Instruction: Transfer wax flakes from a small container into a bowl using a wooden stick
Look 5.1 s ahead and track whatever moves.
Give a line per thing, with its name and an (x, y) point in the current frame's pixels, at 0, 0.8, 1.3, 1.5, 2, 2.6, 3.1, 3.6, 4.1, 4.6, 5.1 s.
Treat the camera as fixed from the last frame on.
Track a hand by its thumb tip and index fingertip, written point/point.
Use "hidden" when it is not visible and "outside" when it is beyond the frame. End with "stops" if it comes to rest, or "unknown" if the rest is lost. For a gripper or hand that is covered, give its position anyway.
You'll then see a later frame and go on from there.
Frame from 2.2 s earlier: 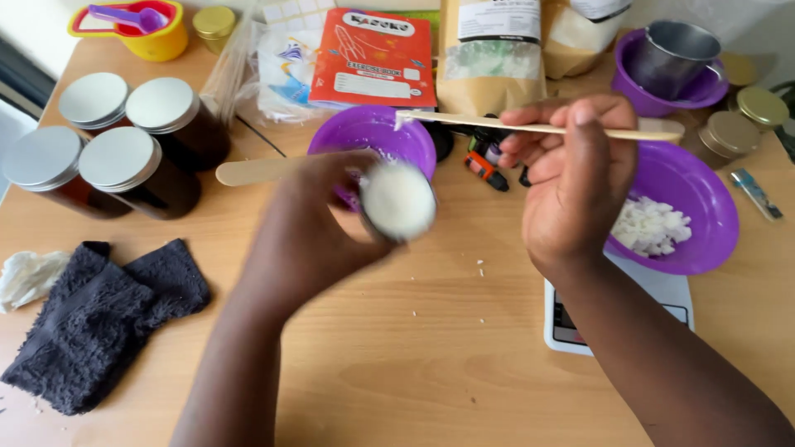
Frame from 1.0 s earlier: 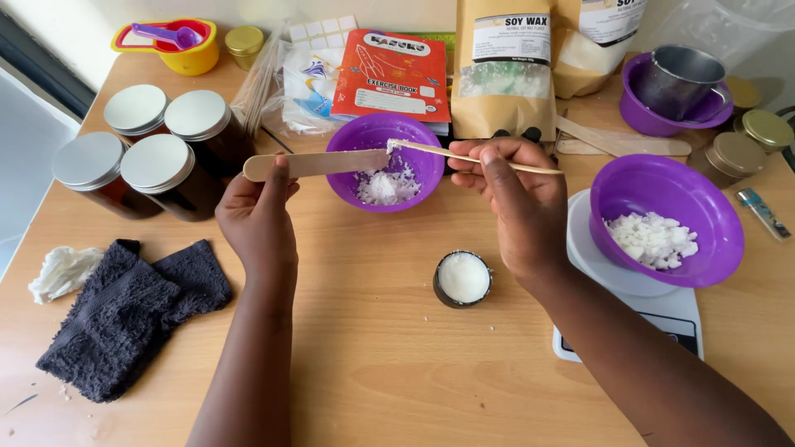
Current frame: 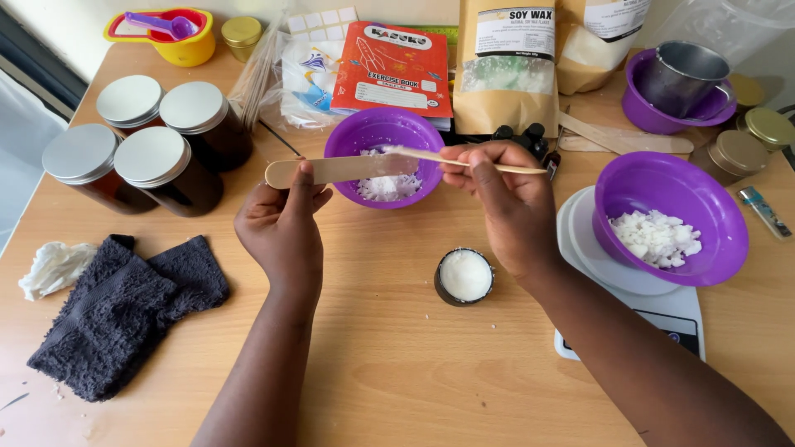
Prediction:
flat wooden stick: (466, 163) (484, 157) (497, 157) (497, 142) (469, 164) (461, 162) (486, 128) (500, 135) (504, 121) (555, 153) (544, 182)
flat wooden stick: (342, 169) (349, 169) (337, 164) (332, 165) (368, 176) (381, 187) (366, 185) (386, 178) (325, 159) (331, 163) (331, 163)
left hand: (305, 167)/(304, 175) (318, 167)/(314, 166) (305, 168)/(302, 166) (310, 164)/(302, 166) (337, 199)/(376, 200) (362, 214)/(398, 214) (325, 193)/(359, 198) (366, 200)/(391, 200) (302, 166)/(297, 168) (275, 174)/(212, 190) (445, 310)/(453, 234)
right hand: (474, 155)/(463, 162) (511, 144)/(510, 146) (541, 124)/(523, 151) (535, 121)/(528, 128) (457, 166)/(458, 158) (461, 161)/(457, 160) (522, 122)/(510, 108) (545, 128)/(547, 120) (560, 115)/(555, 104) (629, 103)/(602, 105) (591, 122)/(563, 125)

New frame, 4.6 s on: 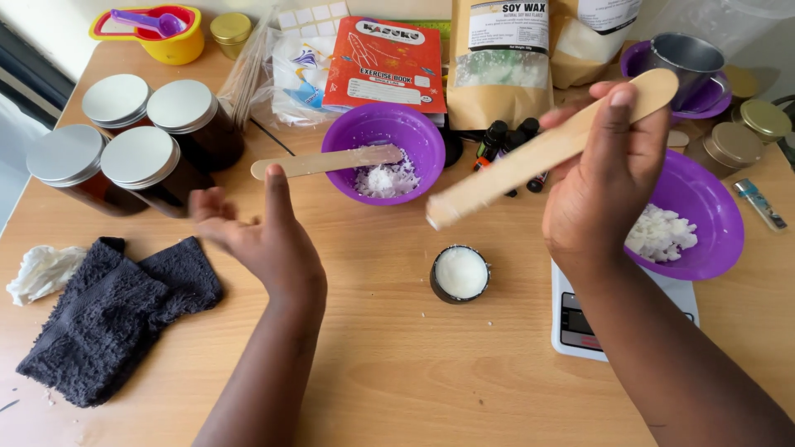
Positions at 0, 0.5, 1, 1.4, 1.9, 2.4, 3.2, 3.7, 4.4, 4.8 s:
flat wooden stick: (551, 147) (540, 176) (523, 201) (531, 200) (531, 217) (530, 194) (510, 194) (499, 201) (535, 187) (532, 196)
left hand: (269, 172)/(205, 190) (443, 307)/(450, 230) (464, 326)/(459, 260) (465, 328)/(460, 260) (468, 329)/(465, 260) (465, 330)/(465, 263) (466, 325)/(462, 258) (467, 326)/(464, 259) (460, 322)/(467, 262) (460, 320)/(469, 267)
right hand: (627, 94)/(599, 97) (588, 114)/(560, 118) (558, 141)/(532, 176) (578, 138)/(546, 171) (563, 174)/(544, 190) (570, 121)/(550, 152) (540, 105)/(521, 140) (525, 116)/(510, 147) (585, 119)/(550, 156) (579, 135)/(544, 169)

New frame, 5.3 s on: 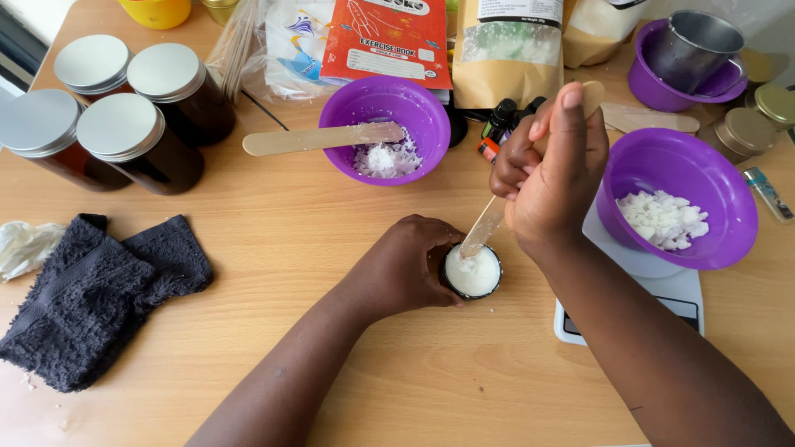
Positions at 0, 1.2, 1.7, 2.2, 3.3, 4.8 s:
flat wooden stick: (528, 173) (560, 170) (554, 181) (547, 183) (509, 172) (551, 163)
left hand: (461, 310)/(466, 257) (463, 316)/(466, 219) (458, 307)/(463, 247) (458, 308)/(467, 252) (453, 308)/(453, 261) (443, 294)/(466, 237)
right hand: (580, 93)/(544, 134) (628, 95)/(577, 140) (617, 121)/(569, 157) (607, 130)/(561, 161) (557, 77)/(527, 127) (597, 97)/(577, 96)

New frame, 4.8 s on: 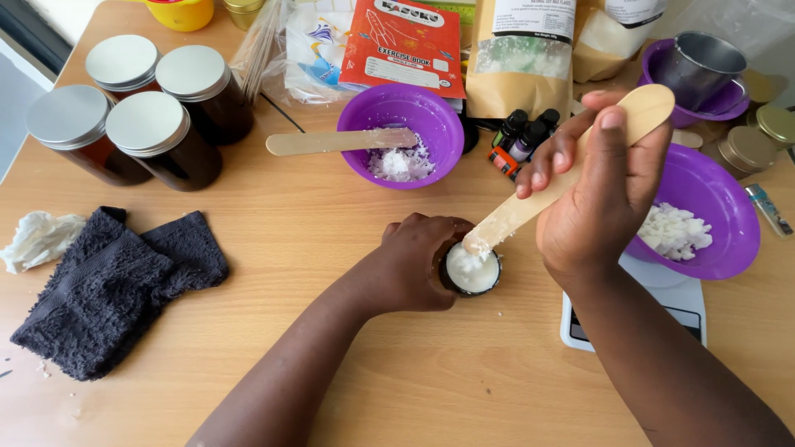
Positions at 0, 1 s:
right hand: (613, 110)/(593, 109) (604, 128)/(583, 127)

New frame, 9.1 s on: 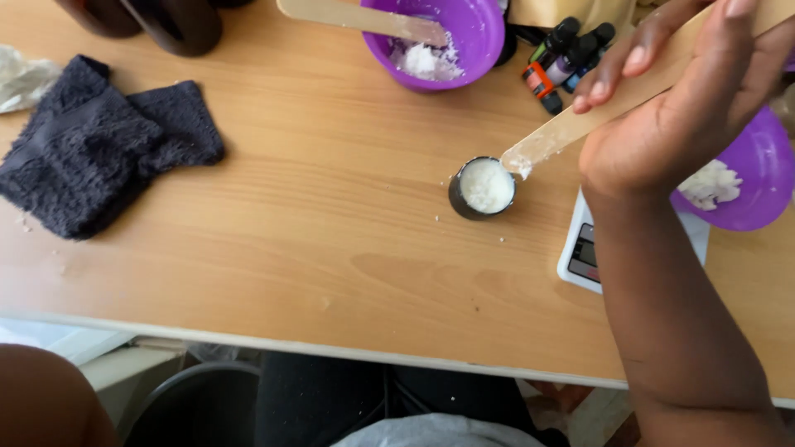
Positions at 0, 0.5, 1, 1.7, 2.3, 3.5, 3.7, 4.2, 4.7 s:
flat wooden stick: (634, 87) (661, 65) (664, 66) (670, 67) (618, 83) (609, 100) (610, 98) (606, 97) (598, 98)
right hand: (736, 4)/(700, 22) outside/(711, 4) outside/(711, 1) outside (708, 13)/(664, 22) (712, 8)/(676, 22) (714, 7)/(680, 20) outside/(679, 16) (704, 0)/(666, 15)

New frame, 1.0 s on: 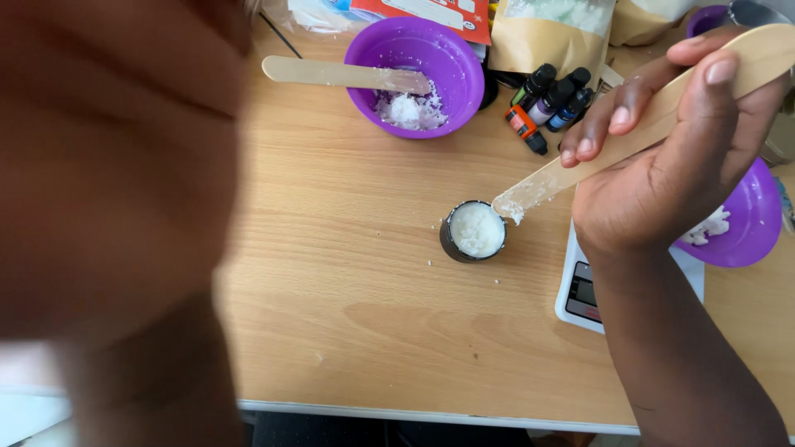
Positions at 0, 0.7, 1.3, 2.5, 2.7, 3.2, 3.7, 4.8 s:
flat wooden stick: (643, 124) (650, 124) (600, 136) (592, 156) (593, 152) (589, 148) (582, 145) (541, 160)
right hand: (723, 66)/(683, 62) (748, 57)/(708, 51) (682, 73)/(640, 78) (684, 74)/(651, 81) (687, 71)/(655, 79) (691, 59)/(654, 71) (677, 56)/(642, 68) (614, 73)/(592, 84)

